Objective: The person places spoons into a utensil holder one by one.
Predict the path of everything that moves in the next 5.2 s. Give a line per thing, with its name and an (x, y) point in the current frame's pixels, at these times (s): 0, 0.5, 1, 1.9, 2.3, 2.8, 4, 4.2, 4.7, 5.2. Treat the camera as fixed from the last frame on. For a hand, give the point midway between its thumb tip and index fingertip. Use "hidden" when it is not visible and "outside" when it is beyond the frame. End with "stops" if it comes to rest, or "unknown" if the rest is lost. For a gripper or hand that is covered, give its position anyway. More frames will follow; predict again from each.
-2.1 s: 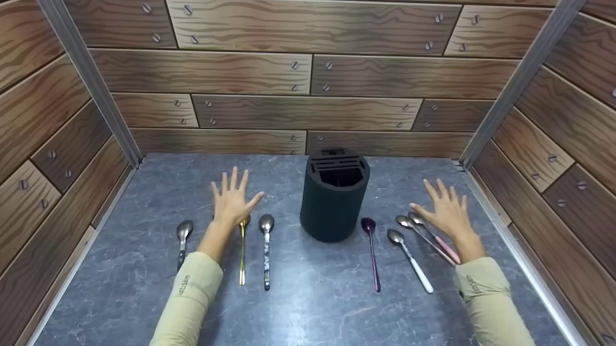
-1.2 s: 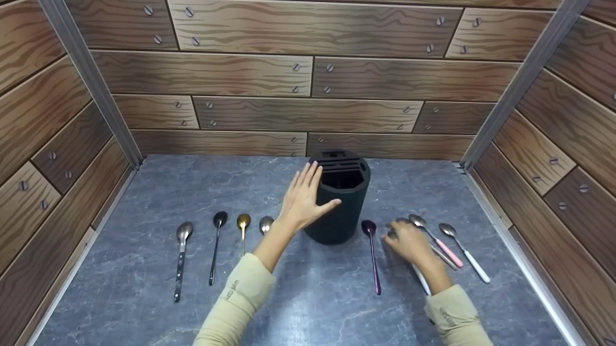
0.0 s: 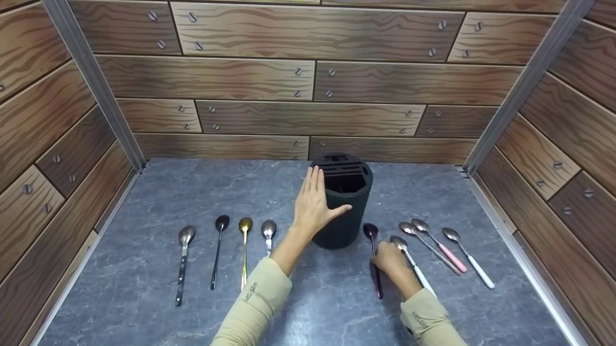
purple metal spoon: (374, 259) (378, 258) (384, 245) (400, 220) (403, 210) (403, 194) (398, 157) (395, 153) (387, 149) (371, 162)
right hand: (384, 260) (387, 259) (392, 248) (407, 225) (410, 215) (409, 199) (399, 170) (396, 166) (386, 161) (374, 172)

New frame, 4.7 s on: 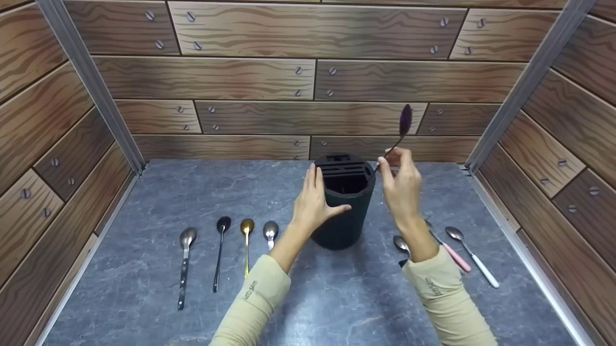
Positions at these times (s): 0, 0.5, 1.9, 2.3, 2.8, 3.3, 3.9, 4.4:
purple metal spoon: (391, 149) (374, 162) (342, 192) stops
right hand: (389, 161) (377, 172) (379, 188) (389, 192) (398, 203) (407, 222) (413, 243) (418, 255)

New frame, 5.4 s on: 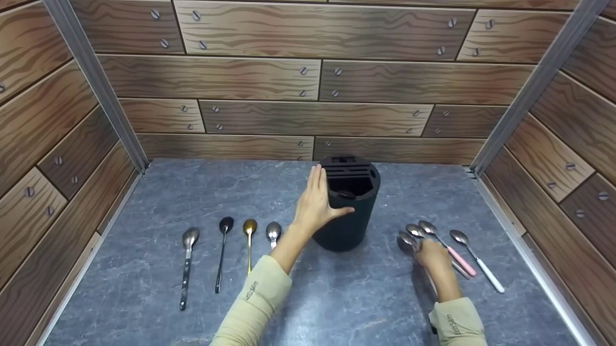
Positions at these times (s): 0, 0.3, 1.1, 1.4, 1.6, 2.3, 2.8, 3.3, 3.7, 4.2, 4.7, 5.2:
white-handled spoon: (423, 263) (422, 260) (420, 248) (417, 243) (415, 239) (415, 228) (415, 217) (411, 207) (409, 198) (401, 189) (395, 183) (394, 173)
right hand: (427, 257) (426, 255) (422, 242) (419, 238) (419, 235) (420, 224) (418, 215) (421, 205) (421, 200) (417, 194) (412, 191) (409, 180)

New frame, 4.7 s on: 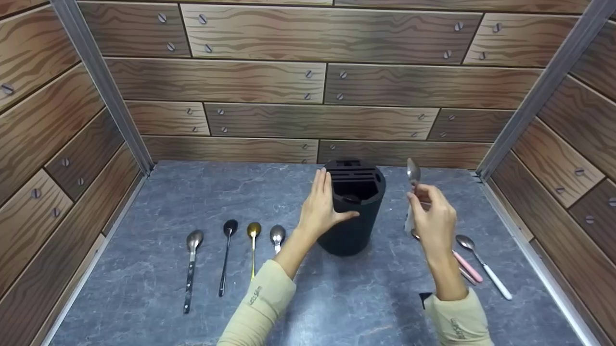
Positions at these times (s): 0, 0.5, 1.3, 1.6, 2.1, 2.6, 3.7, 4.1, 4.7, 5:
white-handled spoon: (412, 194) (408, 182) (386, 174) (376, 175) (365, 187) (357, 191) hidden hidden hidden hidden
right hand: (418, 196) (416, 185) (392, 177) (381, 180) (369, 190) (369, 194) (400, 201) (411, 212) (430, 237) (438, 248)

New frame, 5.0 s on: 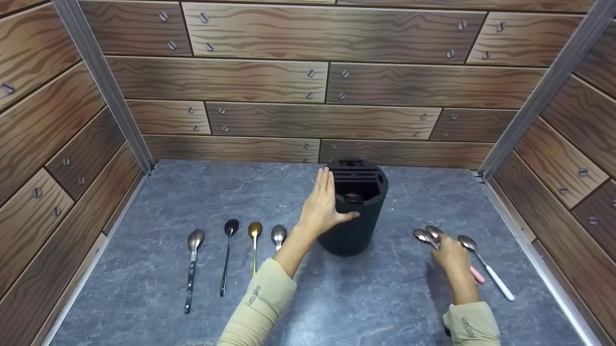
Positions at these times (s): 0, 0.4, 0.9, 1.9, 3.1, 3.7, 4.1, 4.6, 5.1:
slim all-silver spoon: (444, 254) (444, 254) (443, 253) (443, 254) (443, 254) (442, 247) (441, 240) (439, 237) (437, 234)
right hand: (440, 249) (443, 254) (442, 260) (443, 258) (446, 253) (443, 248) (441, 243) (440, 239) (438, 236)

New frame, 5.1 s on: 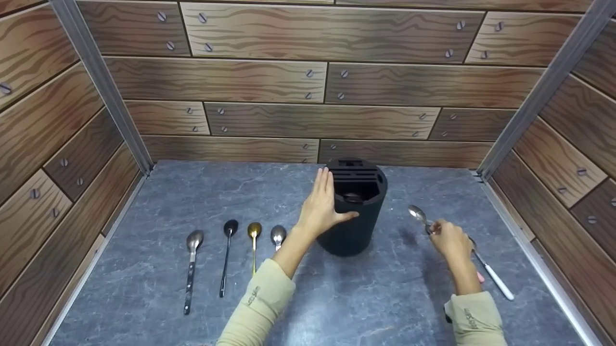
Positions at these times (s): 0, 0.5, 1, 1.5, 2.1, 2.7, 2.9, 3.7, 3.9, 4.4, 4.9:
slim all-silver spoon: (437, 234) (433, 230) (431, 222) (428, 209) (424, 194) (415, 176) (411, 171) (374, 179) (370, 186) (366, 182) (365, 180)
right hand: (438, 236) (435, 230) (436, 223) (435, 212) (429, 197) (418, 182) (415, 178) (381, 186) (375, 191) (382, 196) (394, 199)

